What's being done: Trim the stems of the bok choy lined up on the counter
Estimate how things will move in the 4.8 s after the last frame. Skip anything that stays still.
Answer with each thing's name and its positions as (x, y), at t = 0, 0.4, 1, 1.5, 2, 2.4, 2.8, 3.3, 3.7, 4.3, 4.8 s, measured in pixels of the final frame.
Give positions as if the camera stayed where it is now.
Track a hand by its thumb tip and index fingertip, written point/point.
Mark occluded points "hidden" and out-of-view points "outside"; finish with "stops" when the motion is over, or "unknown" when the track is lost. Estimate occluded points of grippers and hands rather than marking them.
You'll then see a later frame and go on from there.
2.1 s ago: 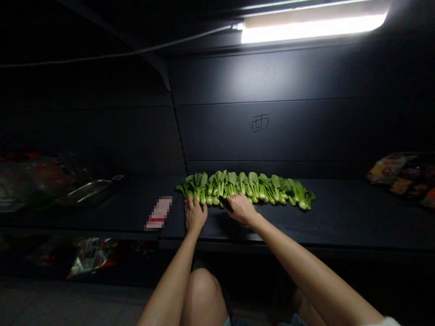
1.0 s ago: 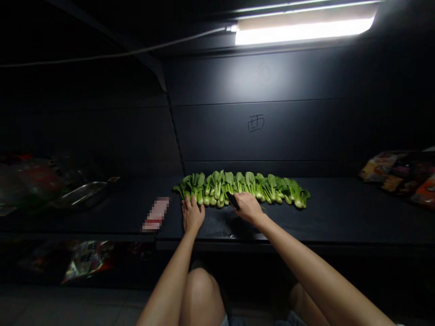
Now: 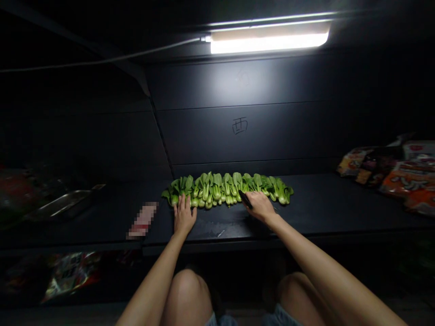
black-handled knife: (247, 200) (254, 200) (261, 201) (267, 203) (273, 203) (278, 203) (285, 203) (292, 204) (291, 205) (292, 203) (283, 202)
left hand: (194, 207)/(190, 196) (218, 208)/(216, 194) unknown
right hand: (244, 200)/(246, 200) (251, 199)/(253, 197) (259, 202)/(261, 199) (266, 203)/(267, 201) (273, 205)/(272, 201) (278, 205)/(277, 201) (286, 204)/(285, 201) (293, 206)/(292, 202) (292, 205)/(291, 203) (294, 204)/(296, 204) (282, 203)/(285, 202)

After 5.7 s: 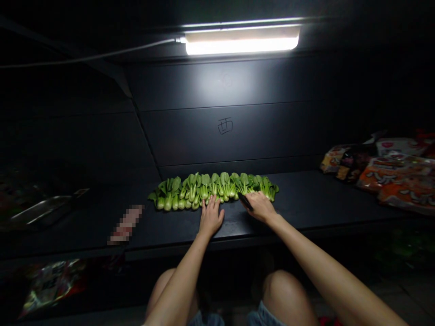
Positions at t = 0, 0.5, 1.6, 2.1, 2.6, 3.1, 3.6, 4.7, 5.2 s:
black-handled knife: (247, 203) (234, 204) (219, 206) (212, 207) (204, 208) (197, 209) (190, 210) (210, 206) (223, 202)
left hand: (223, 210)/(221, 199) (220, 208)/(218, 198) (192, 209)/(188, 200) (187, 207)/(181, 199) (181, 207)/(174, 199) (176, 208)/(170, 200) (175, 208)/(170, 198) (177, 208)/(172, 200) (178, 207)/(174, 199)
right hand: (245, 203)/(247, 201) (232, 206)/(234, 203) (217, 208)/(219, 204) (211, 210)/(213, 206) (203, 210)/(205, 205) (195, 212)/(199, 207) (188, 213)/(192, 207) (210, 208)/(211, 204) (224, 206)/(225, 201)

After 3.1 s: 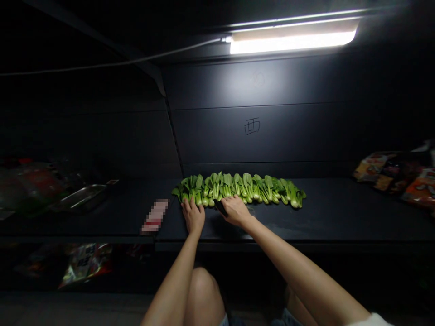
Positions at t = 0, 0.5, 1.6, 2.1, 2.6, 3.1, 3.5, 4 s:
black-handled knife: (222, 208) (215, 208) (234, 206) (247, 204) (256, 204) (268, 205) (273, 205) (279, 205)
left hand: (199, 205)/(193, 197) (198, 205)/(193, 195) (200, 205)/(195, 196) (201, 204)/(197, 196) (210, 204)/(208, 193) (245, 213)/(242, 200) stops
right hand: (221, 210)/(223, 206) (213, 211)/(216, 206) (235, 208)/(236, 204) (249, 207)/(249, 203) (257, 206)/(257, 203) (270, 206)/(270, 204) (276, 209)/(274, 203) (281, 210)/(280, 204)

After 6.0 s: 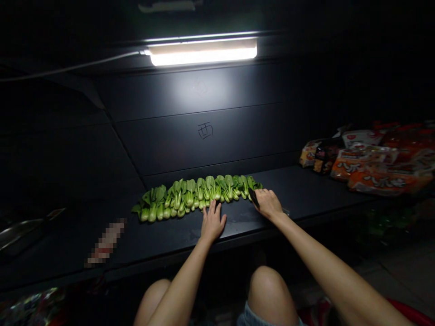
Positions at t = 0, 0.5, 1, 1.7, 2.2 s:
black-handled knife: (255, 198) (255, 199) (250, 201) (228, 205) (213, 210)
left hand: (224, 215)/(220, 204) (224, 215)/(220, 204) (224, 215)/(221, 204) (203, 217)/(201, 204) (200, 221)/(197, 207)
right hand: (255, 199)/(257, 195) (255, 201)/(257, 196) (252, 206)/(253, 200) (230, 208)/(230, 203) (214, 212)/(215, 208)

